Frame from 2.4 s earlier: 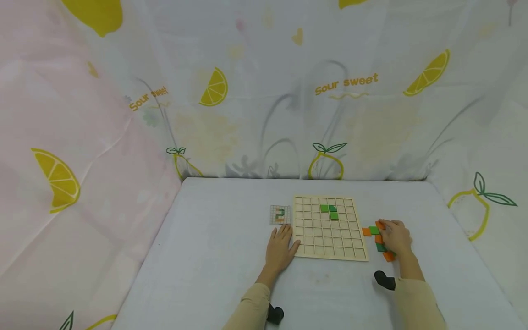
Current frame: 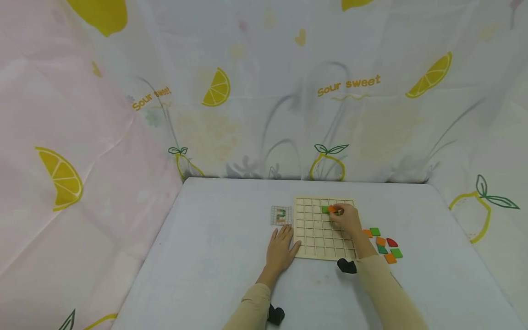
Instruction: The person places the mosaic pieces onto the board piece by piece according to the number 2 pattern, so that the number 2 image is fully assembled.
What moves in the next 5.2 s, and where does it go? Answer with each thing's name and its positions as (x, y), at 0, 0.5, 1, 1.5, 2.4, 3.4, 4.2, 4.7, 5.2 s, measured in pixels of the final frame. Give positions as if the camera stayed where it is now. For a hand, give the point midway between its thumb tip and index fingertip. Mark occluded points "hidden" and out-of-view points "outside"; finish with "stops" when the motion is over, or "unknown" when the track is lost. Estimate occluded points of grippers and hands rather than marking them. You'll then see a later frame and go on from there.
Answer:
orange square tile: (332, 209) (320, 209) stops
right hand: (329, 211) (317, 211) (313, 211) (312, 211) (315, 210) (384, 240) (384, 249) (385, 253) (391, 256)

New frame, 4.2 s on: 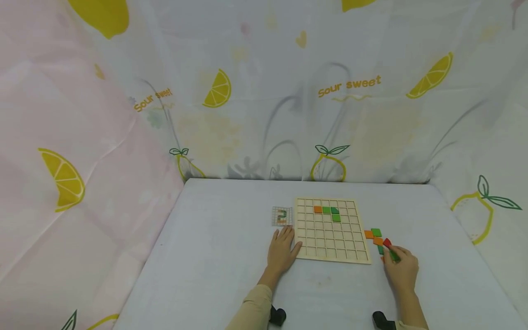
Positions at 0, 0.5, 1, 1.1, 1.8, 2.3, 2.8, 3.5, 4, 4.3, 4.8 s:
red quarter-circle tile: (387, 243) (387, 243) (387, 243) (387, 243) (387, 243) (386, 242) (387, 247) (383, 234) (378, 223) stops
light green square tile: (376, 232) (376, 232) (376, 232) (376, 232) (376, 232) (376, 232) (376, 232) (376, 224) (373, 214) stops
orange square tile: (378, 241) (378, 241) (378, 241) (378, 241) (378, 241) (378, 241) (378, 241) (377, 232) (369, 220) stops
right hand: (386, 250) (386, 254) (392, 256) (395, 259) (399, 258) (380, 241) (379, 246) (378, 235) (381, 226) (378, 228) (381, 260)

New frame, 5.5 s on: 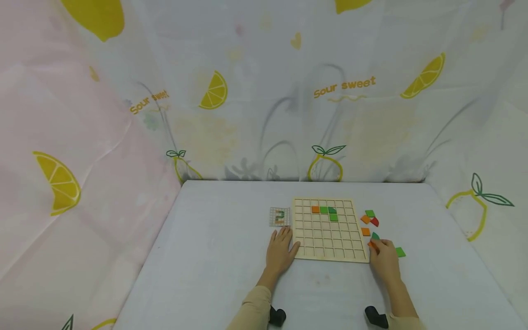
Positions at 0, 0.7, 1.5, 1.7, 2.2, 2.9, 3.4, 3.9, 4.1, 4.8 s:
dark green quarter-circle tile: (375, 237) (373, 225) (378, 224) (380, 223) (381, 227) (380, 227) stops
orange square tile: (371, 245) (369, 231) stops
right hand: (369, 245) (372, 227) (375, 225) (375, 224) (374, 228) stops

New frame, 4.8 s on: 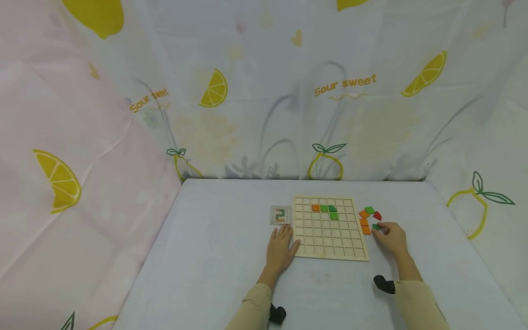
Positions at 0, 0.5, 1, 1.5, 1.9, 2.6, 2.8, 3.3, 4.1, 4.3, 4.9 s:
dark green quarter-circle tile: (376, 226) (376, 228) (377, 228) (378, 227) (359, 222) (335, 222) stops
right hand: (373, 230) (373, 231) (375, 231) (376, 229) (356, 224) (330, 224) (330, 225) (329, 226) (366, 230) (369, 235) (363, 233)

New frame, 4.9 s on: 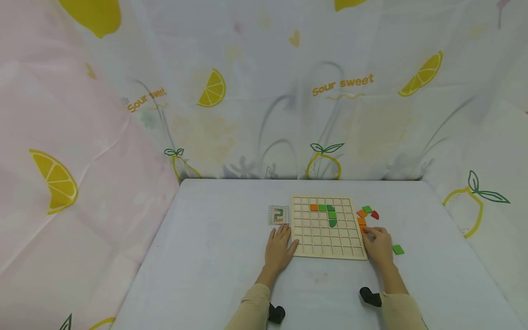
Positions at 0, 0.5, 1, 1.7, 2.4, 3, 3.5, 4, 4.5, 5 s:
light green square tile: (398, 249) (392, 249) (387, 248) (377, 231) (373, 230) (338, 221) (325, 223) stops
right hand: (361, 233) (386, 243) (385, 247) (373, 231) (369, 231) (334, 224) (321, 224) stops

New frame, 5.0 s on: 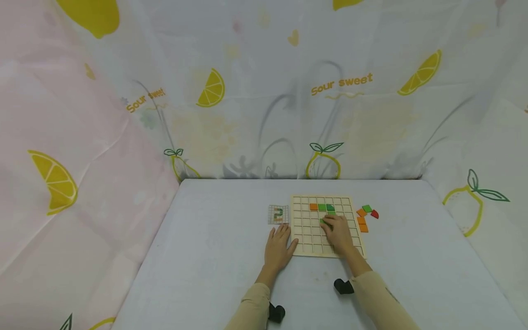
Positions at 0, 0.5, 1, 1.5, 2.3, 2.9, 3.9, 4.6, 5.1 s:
red quarter-circle tile: (375, 214) (375, 214) (375, 214) (375, 218) (376, 217) (376, 217) (377, 218) (357, 216) (320, 219)
right hand: (317, 222) (351, 216) (373, 214) (372, 220) (374, 219) (374, 219) (374, 221) (352, 218) (316, 220)

